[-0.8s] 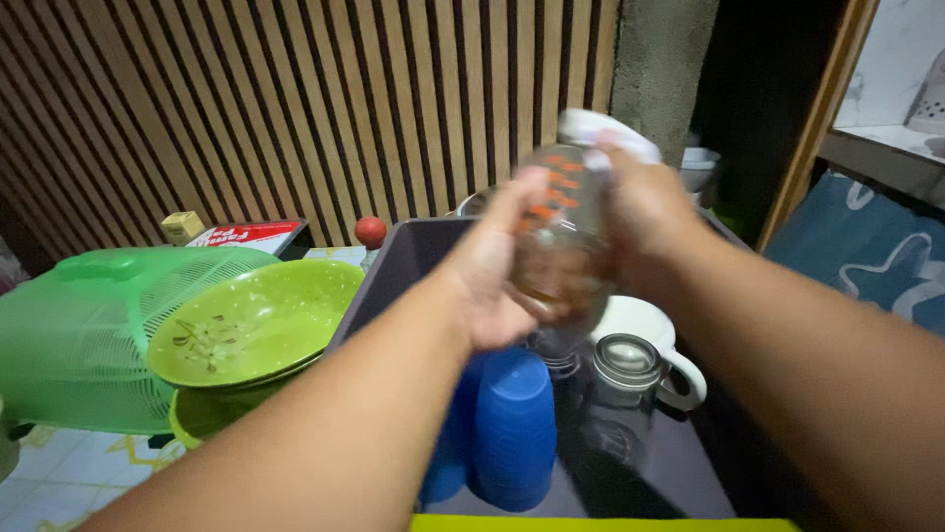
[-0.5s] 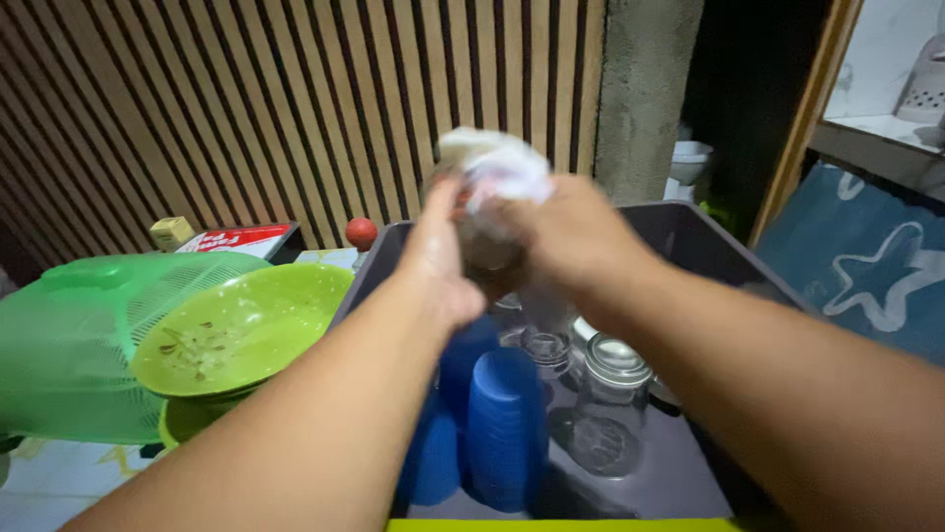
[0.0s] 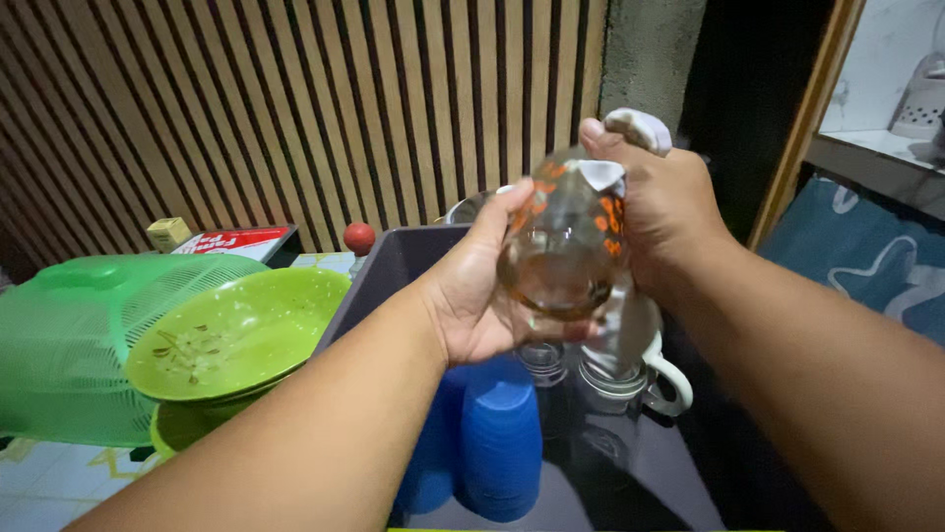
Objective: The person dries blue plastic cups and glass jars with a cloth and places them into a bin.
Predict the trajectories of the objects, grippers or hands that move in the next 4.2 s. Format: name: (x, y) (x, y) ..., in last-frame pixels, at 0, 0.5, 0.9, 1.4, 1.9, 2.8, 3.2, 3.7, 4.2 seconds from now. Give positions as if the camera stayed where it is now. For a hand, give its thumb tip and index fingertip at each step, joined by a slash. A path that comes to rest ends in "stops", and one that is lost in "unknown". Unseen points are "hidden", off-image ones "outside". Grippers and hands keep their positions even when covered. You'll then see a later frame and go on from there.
glass jar with orange pattern: (564, 236) (579, 239) (534, 231) (512, 221) (505, 265) (524, 234) (498, 295) (378, 278) (363, 299)
white cloth: (628, 163) (643, 196) (555, 169) (540, 158) (493, 177) (551, 112) (438, 187) (449, 124) (362, 193)
left hand: (522, 168)/(603, 219) (557, 181)/(620, 226) (519, 164)/(550, 170) (472, 172)/(528, 178) (484, 165)/(534, 187) (454, 156)/(551, 211) (558, 323)/(543, 270) (312, 204)/(425, 222) (328, 235)/(392, 245)
right hand: (584, 116)/(581, 133) (636, 112)/(619, 128) (563, 184)/(547, 175) (556, 202)/(528, 181) (488, 201)/(480, 153) (543, 125)/(522, 111) (482, 222)/(486, 221) (448, 145)/(418, 105) (375, 243)/(356, 203)

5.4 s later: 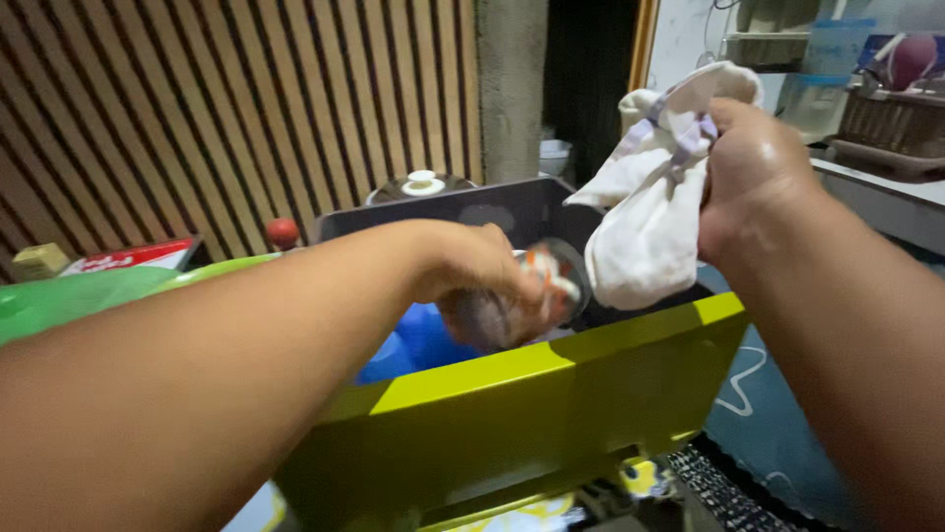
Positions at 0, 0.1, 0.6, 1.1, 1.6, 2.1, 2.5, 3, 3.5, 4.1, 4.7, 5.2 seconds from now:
glass jar with orange pattern: (524, 293) (519, 314) hidden hidden hidden hidden hidden hidden hidden hidden hidden hidden
white cloth: (657, 189) (649, 196) (603, 233) (368, 261) hidden hidden hidden hidden hidden hidden outside outside
left hand: (554, 291)/(555, 299) (527, 336)/(505, 305) (514, 354)/(522, 334) (225, 356)/(225, 332) unknown
right hand: (705, 111)/(664, 110) (697, 111)/(651, 112) (623, 156)/(587, 159) (317, 227)/(290, 210) outside unknown

